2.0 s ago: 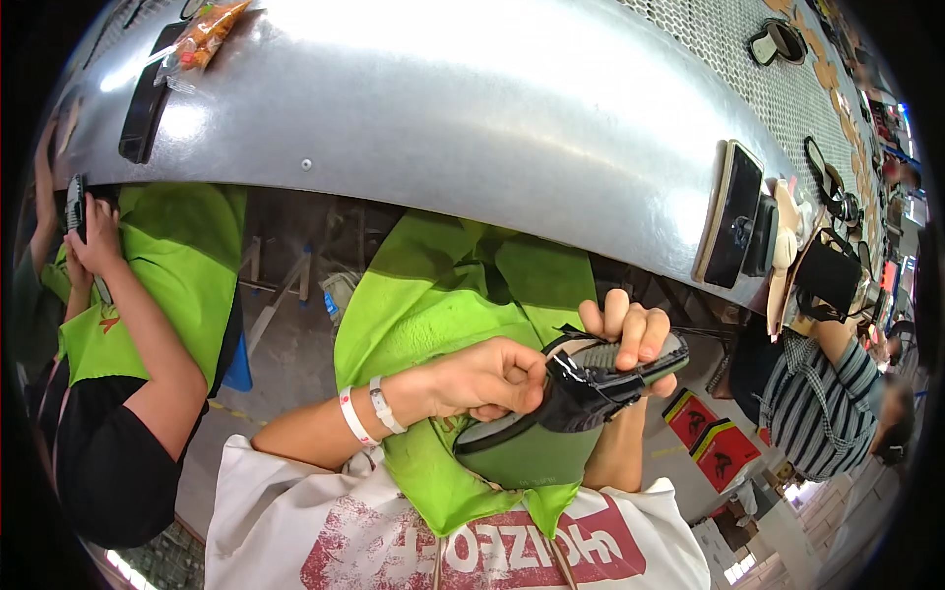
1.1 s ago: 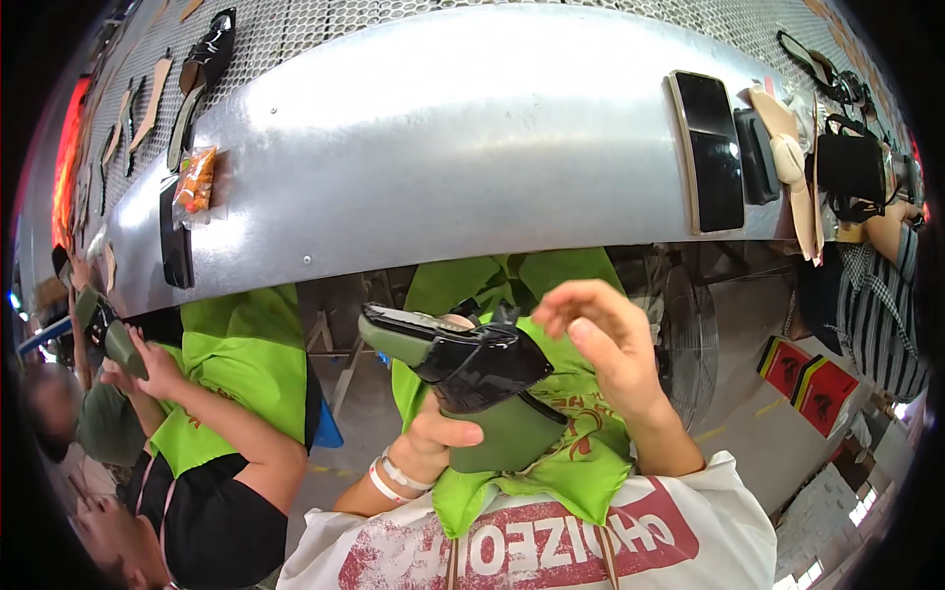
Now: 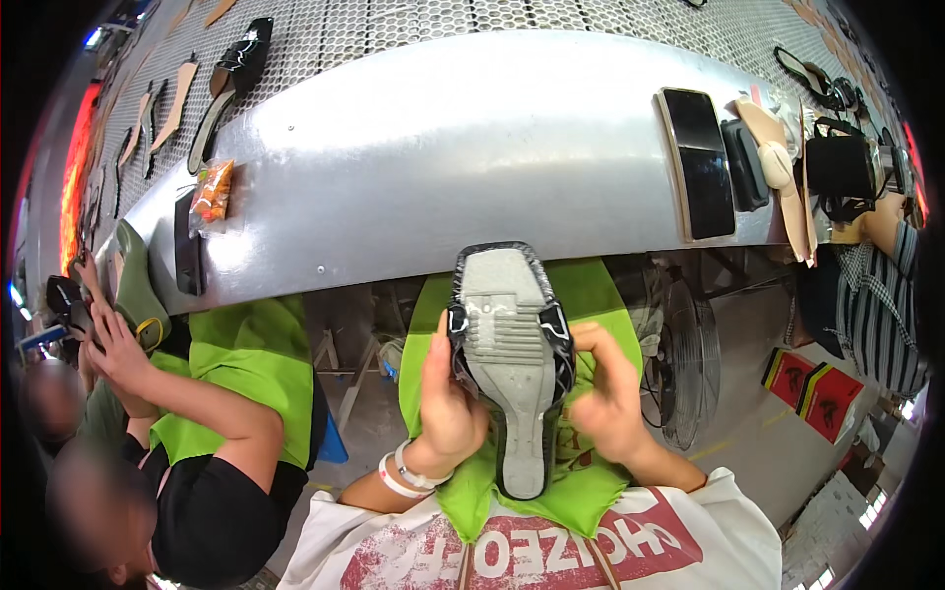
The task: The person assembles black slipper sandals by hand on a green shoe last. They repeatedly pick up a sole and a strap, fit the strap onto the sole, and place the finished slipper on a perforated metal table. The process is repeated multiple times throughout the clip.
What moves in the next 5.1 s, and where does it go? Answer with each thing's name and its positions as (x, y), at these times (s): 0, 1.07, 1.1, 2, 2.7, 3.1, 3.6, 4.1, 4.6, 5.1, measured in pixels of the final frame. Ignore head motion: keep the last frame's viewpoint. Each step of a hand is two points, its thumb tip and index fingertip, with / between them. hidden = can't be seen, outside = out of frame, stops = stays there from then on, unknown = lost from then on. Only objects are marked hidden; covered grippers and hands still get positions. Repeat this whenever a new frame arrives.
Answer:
green shoe last: (480, 401) hidden hidden hidden hidden (524, 422) (568, 348) (492, 327) (394, 134) (360, 163)
black slipper sandal: (511, 361) (546, 367) (547, 368) (545, 366) (556, 371) (568, 364) (585, 324) outside (709, 15) (709, 15)
left hand: (419, 335)/(495, 306) (508, 373)/(497, 304) (510, 373)/(496, 304) (534, 409)/(498, 304) (543, 438)/(501, 310) (520, 449)/(551, 359) (570, 407)/(546, 330) (491, 401)/(446, 338) (375, 207)/(335, 172) (364, 338)/(366, 338)
right hand: (559, 399)/(557, 334) (563, 386)/(563, 311) (562, 387)/(564, 311) (567, 415)/(569, 312) (559, 444)/(585, 321) (570, 452)/(589, 317) (590, 356)/(601, 269) unknown

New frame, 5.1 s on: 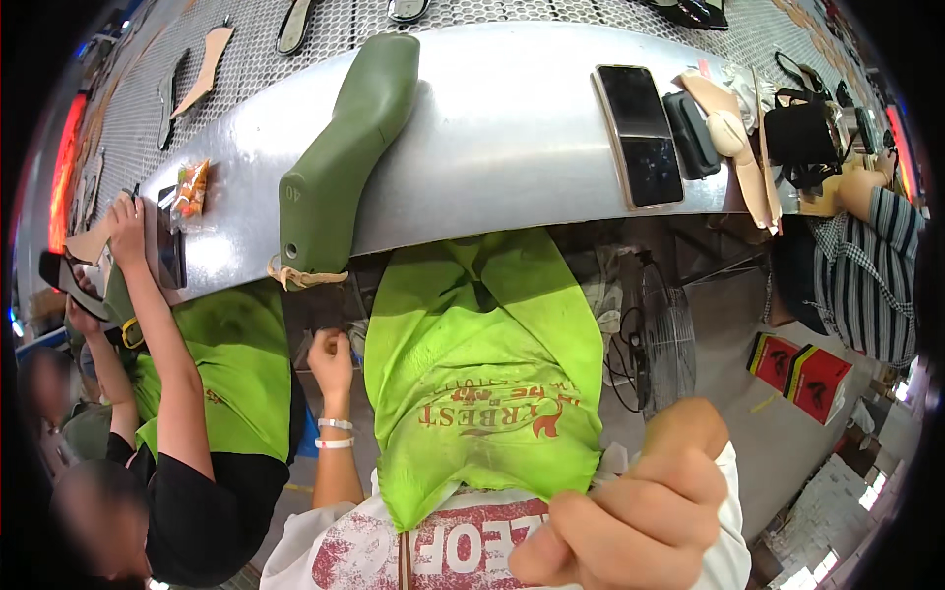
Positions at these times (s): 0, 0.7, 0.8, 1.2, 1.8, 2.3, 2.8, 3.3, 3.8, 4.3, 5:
green shoe last: (347, 150) (347, 150) (347, 150) (347, 150) (347, 150) (347, 150) (347, 150) (347, 150) (347, 150) (347, 150) (266, 196)
black and grey sandal sole: (171, 99) (171, 99) (171, 99) (171, 99) (171, 99) (171, 99) (171, 99) (171, 99) (156, 78) (145, 65) (330, 222)
black buckled strap with beige lining: (204, 71) (204, 71) (204, 71) (204, 71) (204, 71) (204, 71) (204, 71) (217, 51) (187, 55) (146, 67) (201, 213)
left hand: (344, 336)/(346, 336) (208, 353)/(199, 340) (152, 392)/(141, 381) (179, 395)/(171, 391) (367, 356)/(367, 349) (376, 419)/(374, 407) (193, 304)/(186, 286) (228, 65)/(209, 73) (195, 94)/(172, 89) (164, 82)/(168, 91) (260, 280)/(235, 254)
right hand: (532, 526)/(537, 555) (590, 401)/(593, 397) (591, 397)/(593, 394) (586, 376)/(589, 372) (599, 393)/(601, 385) (583, 382)/(584, 368) outside unknown

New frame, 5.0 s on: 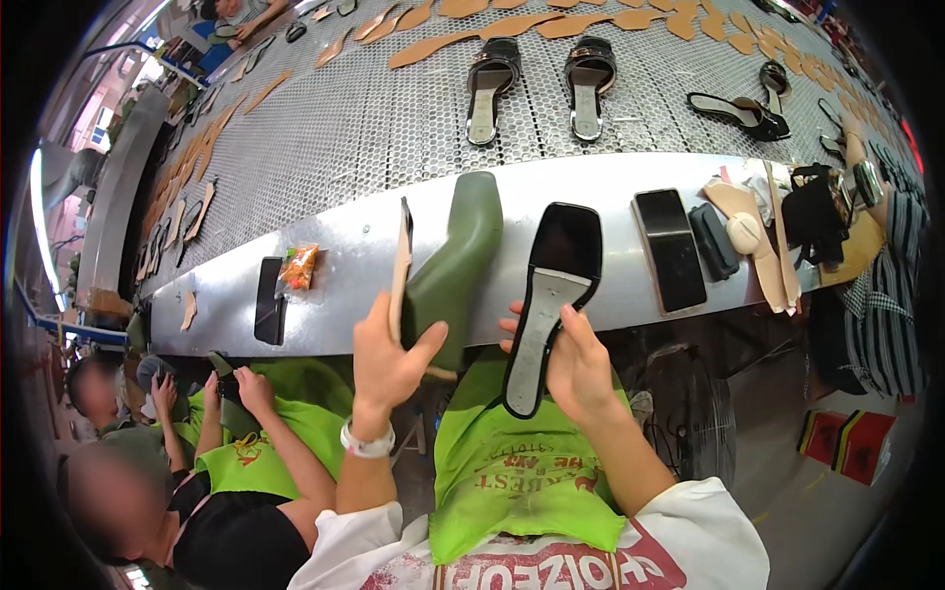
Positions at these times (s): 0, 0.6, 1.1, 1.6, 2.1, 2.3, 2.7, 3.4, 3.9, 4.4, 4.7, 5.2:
green shoe last: (455, 273) (530, 414) (527, 419) (502, 403) (502, 403) (502, 403) (502, 403) (491, 476) (479, 478) (535, 472) (529, 482) (523, 482)
black and grey sandal sole: (551, 302) (524, 400) (522, 404) (494, 378) (494, 378) (494, 378) (494, 378) (484, 418) (478, 418) (545, 402) (532, 416) (528, 419)
black buckled strap with beige lining: (402, 273) (435, 376) (437, 381) (490, 408) (503, 410) (507, 405) (511, 406) (498, 458) (507, 458) (504, 435) (492, 446) (492, 447)
left hand: (453, 336)/(428, 312) (498, 409)/(484, 396) (499, 405)/(487, 398) (472, 430)/(472, 401) (465, 397)/(464, 399) (461, 383)/(466, 383) (466, 379)/(475, 386) (433, 398)/(450, 415) (455, 399)/(470, 416) (508, 412)/(498, 412) (495, 433)/(484, 433) (502, 440)/(502, 422)
right hand: (565, 308)/(540, 296) (538, 417)/(510, 402) (537, 413)/(504, 415) (532, 426)/(529, 407) (565, 386)/(564, 376) (556, 374)/(554, 367) (549, 371)/(542, 371) (501, 424)/(505, 427) (488, 452)/(507, 432) (557, 401)/(565, 382) (544, 417)/(553, 396) (537, 429)/(541, 404)

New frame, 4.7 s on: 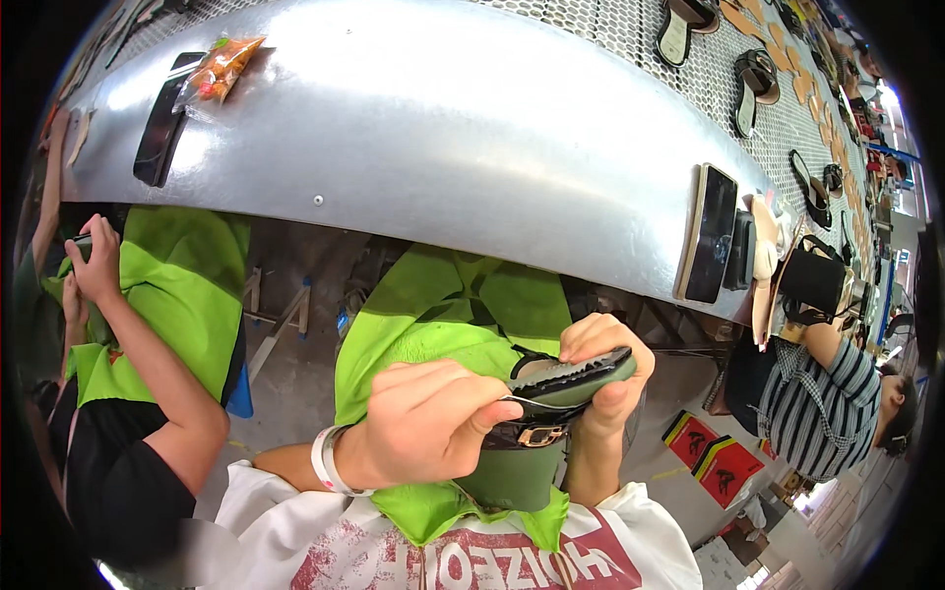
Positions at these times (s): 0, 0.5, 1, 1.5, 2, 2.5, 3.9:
green shoe last: (524, 457) (521, 459) (512, 445) (517, 443) (522, 438) (467, 426) (514, 397)
black and grey sandal sole: (554, 378) (554, 383) (540, 376) (534, 387) (542, 363) (482, 340) (532, 377)
black buckled strap with beige lining: (526, 426) (523, 427) (521, 399) (544, 398) (529, 397) (450, 374) (521, 364)
left hand: (520, 401)/(495, 393) (524, 411)/(520, 381) (468, 414)/(488, 364) (502, 401)/(495, 406) (495, 406)/(495, 372) (440, 437)/(463, 347) (491, 347)/(497, 304)
right hand: (604, 399)/(578, 356) (592, 414)/(566, 363) (592, 400)/(559, 338) (617, 397)/(597, 363) (555, 374)/(563, 323) (540, 382)/(525, 357) (567, 369)/(547, 320)

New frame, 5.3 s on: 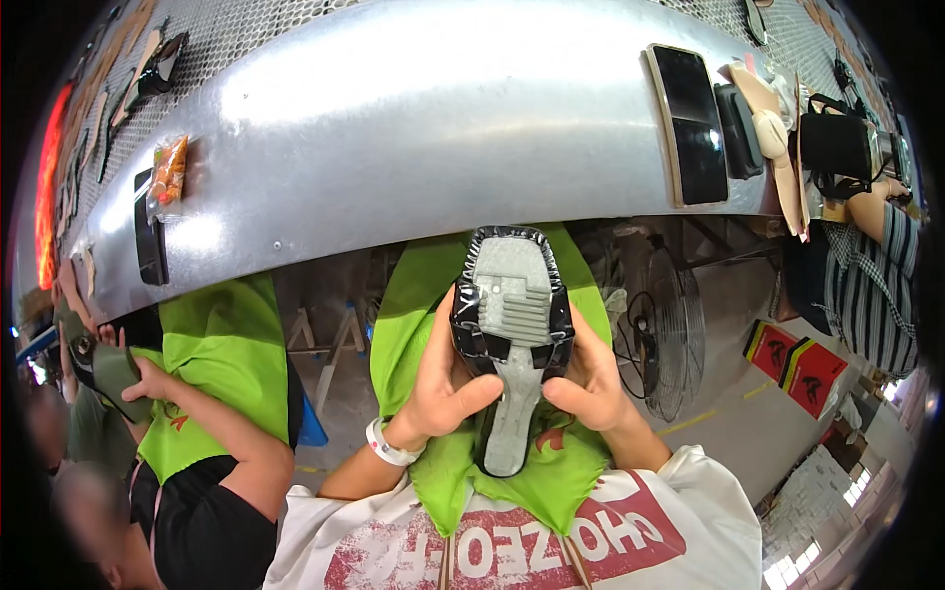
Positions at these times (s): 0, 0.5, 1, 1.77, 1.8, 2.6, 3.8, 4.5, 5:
green shoe last: (495, 376) (501, 378) (497, 377) (491, 363) (483, 359) (347, 113) (345, 99) (340, 126) (322, 129)
black and grey sandal sole: (511, 342) (515, 344) (524, 345) (666, 104) (684, 46) outside stops
black buckled strap with beige lining: (511, 332) (515, 334) (525, 335) (682, 44) outside outside stops
left hand: (499, 379)/(472, 278) (511, 394)/(476, 277) (518, 415)/(486, 281) (484, 421)/(444, 344) (475, 424)/(434, 353) (337, 154)/(301, 91) (312, 144)/(288, 86) (276, 72)/(275, 49) (281, 4)/(283, 4)
right hand: (541, 387)/(544, 287) (534, 402)/(552, 288) (582, 308)/(567, 292) (773, 42)/outside unknown

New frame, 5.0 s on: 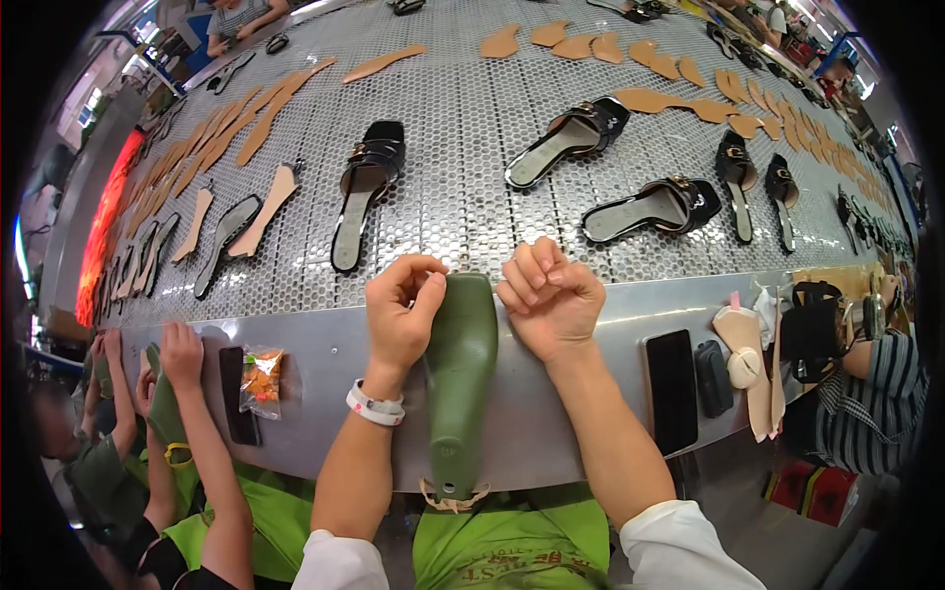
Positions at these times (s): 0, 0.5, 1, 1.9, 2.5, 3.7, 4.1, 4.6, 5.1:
green shoe last: (461, 381) (461, 381) (447, 383) (431, 380) (422, 380) (396, 379) (386, 378) (377, 380) (361, 384)
left hand: (441, 274)/(442, 273) (422, 287)/(424, 274) (420, 295)/(423, 270) (407, 289)/(408, 277) (396, 289)/(399, 277) (368, 291)/(370, 278) (357, 287)/(359, 281) (308, 263)/(321, 282) (336, 300)/(337, 291)
right hand: (559, 274)/(555, 271) (539, 275)/(538, 266) (458, 284)/(459, 257) (424, 290)/(425, 275) (411, 291)/(412, 276) (382, 294)/(383, 280) (372, 292)/(374, 278) (361, 292)/(364, 279) (346, 279)/(349, 272)

